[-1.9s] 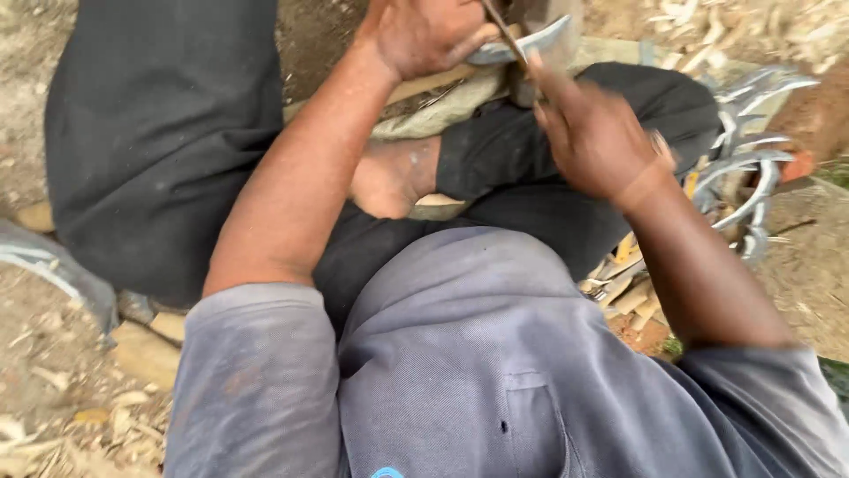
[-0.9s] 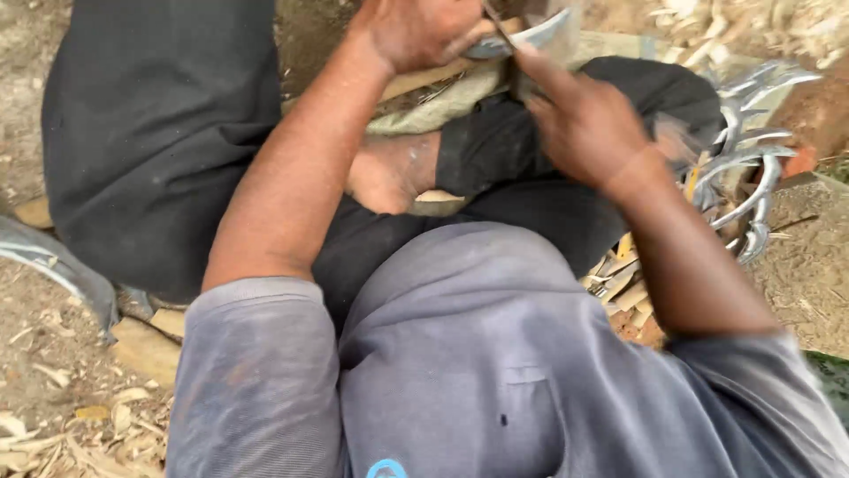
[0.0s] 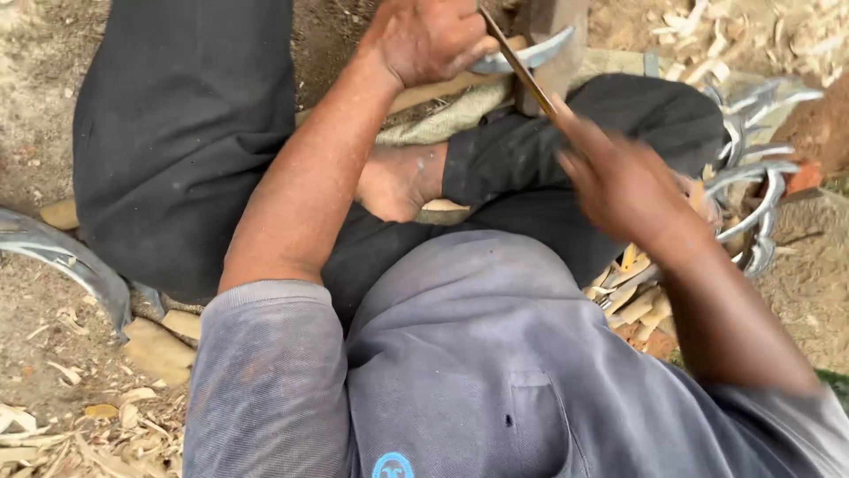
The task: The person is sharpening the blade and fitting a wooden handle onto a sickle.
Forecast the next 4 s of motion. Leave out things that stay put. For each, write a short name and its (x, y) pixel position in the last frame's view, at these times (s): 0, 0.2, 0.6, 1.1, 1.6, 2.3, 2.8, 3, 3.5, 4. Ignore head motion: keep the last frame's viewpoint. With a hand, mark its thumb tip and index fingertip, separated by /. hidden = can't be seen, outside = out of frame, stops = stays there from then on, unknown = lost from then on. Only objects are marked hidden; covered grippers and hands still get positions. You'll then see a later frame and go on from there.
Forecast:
flat file with wooden handle: (533, 88) (514, 56) (519, 54) (537, 90) (543, 89) (546, 87) (508, 44) (668, 36) (751, 94) (521, 55)
sickle with wooden handle: (491, 64) (494, 60) (498, 66) (493, 64) (495, 59) (498, 55) (488, 58) (442, 26) (480, 95) (417, 146)
left hand: (495, 42)/(472, 35) (495, 44)/(472, 35) (500, 49)/(477, 36) (496, 39)/(471, 31) (485, 38)/(464, 34) (492, 34)/(467, 29) (489, 37)/(472, 30) (494, 27)/(481, 12) (465, 155)/(452, 95) (420, 258)/(406, 208)
right hand: (563, 149)/(558, 96) (547, 123)/(546, 79) (541, 119)/(537, 67) (566, 156)/(561, 98) (565, 152)/(561, 98) (563, 146)/(558, 87) (533, 104)/(537, 48) (632, 103)/(658, 49) (736, 110)/(728, 103) (525, 76)/(522, 38)

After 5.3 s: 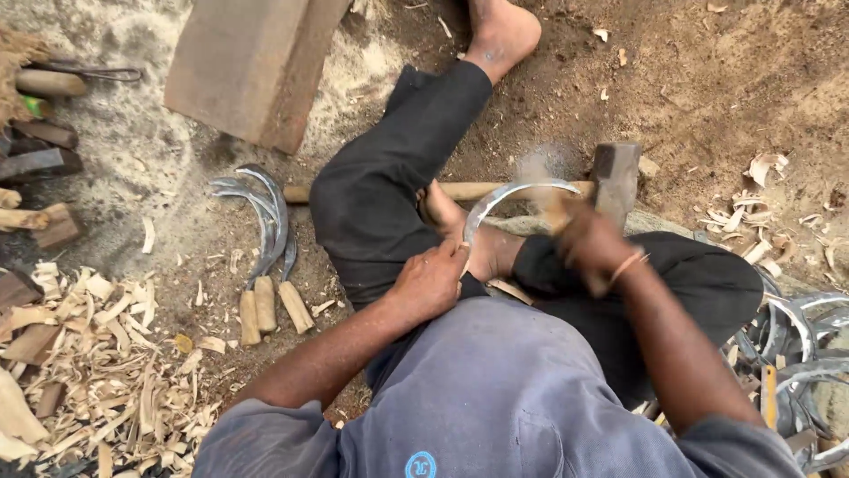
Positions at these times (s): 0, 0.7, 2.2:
flat file with wooden handle: (556, 215) (575, 176) (556, 194)
left hand: (454, 278)/(465, 247) (421, 208)/(428, 209) (162, 244)/(152, 248)
right hand: (563, 238)/(555, 228) (590, 215)/(589, 181) (561, 227)/(559, 206)

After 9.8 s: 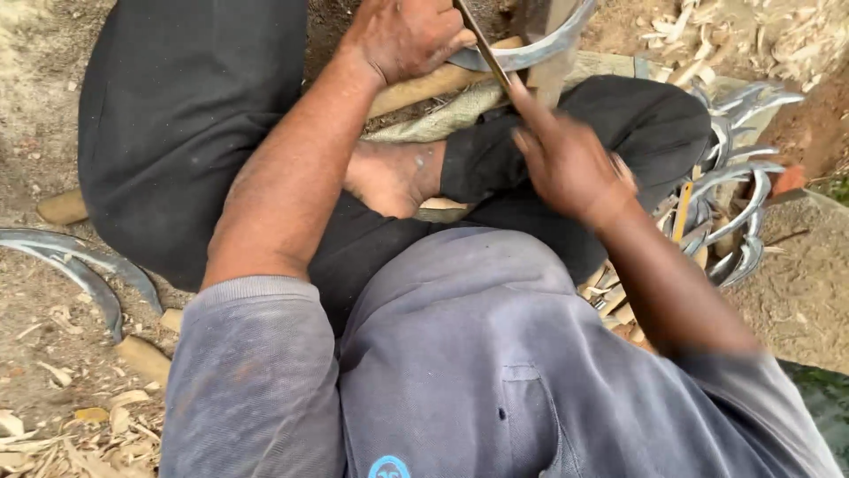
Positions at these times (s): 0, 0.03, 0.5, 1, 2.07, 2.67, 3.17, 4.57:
flat file with wooden handle: (496, 69) (508, 90) (518, 101) (526, 107) (503, 40) (526, 78) (538, 106) (496, 37)
left hand: (474, 37)/(453, 31) (474, 37)/(452, 31) (476, 38)/(455, 26) (481, 37)/(456, 28) (491, 34)/(468, 21) (488, 33)/(465, 20) (488, 33)/(460, 25) (486, 26)/(465, 15)
right hand: (521, 137)/(519, 81) (528, 155)/(526, 99) (537, 169)/(535, 110) (540, 174)/(539, 113) (524, 103)/(521, 48) (548, 156)/(551, 95) (559, 179)/(559, 118) (518, 110)/(519, 52)

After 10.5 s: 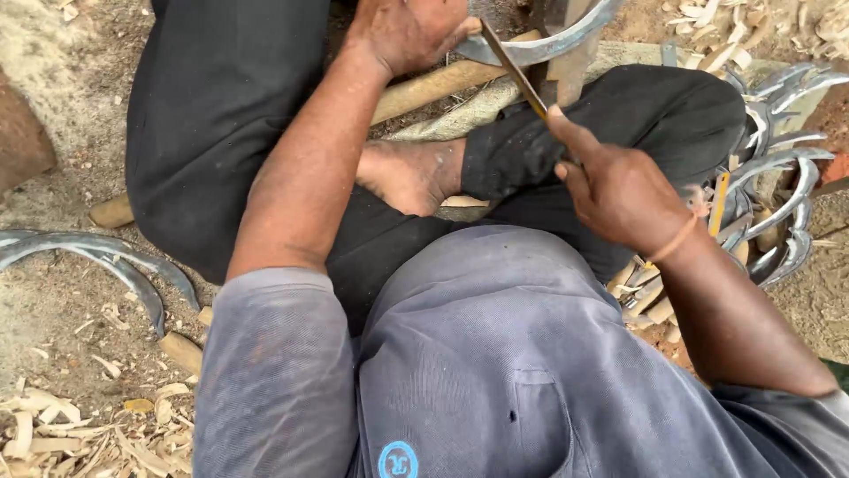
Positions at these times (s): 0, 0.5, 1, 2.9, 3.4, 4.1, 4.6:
flat file with wooden handle: (527, 90) (515, 74) (490, 38) (519, 105) (532, 95) (492, 33) (498, 38)
right hand: (555, 153)/(551, 94) (535, 148)/(534, 88) (511, 109)/(510, 46) (530, 166)/(532, 105) (570, 167)/(567, 102) (513, 102)/(511, 41) (514, 104)/(515, 43)

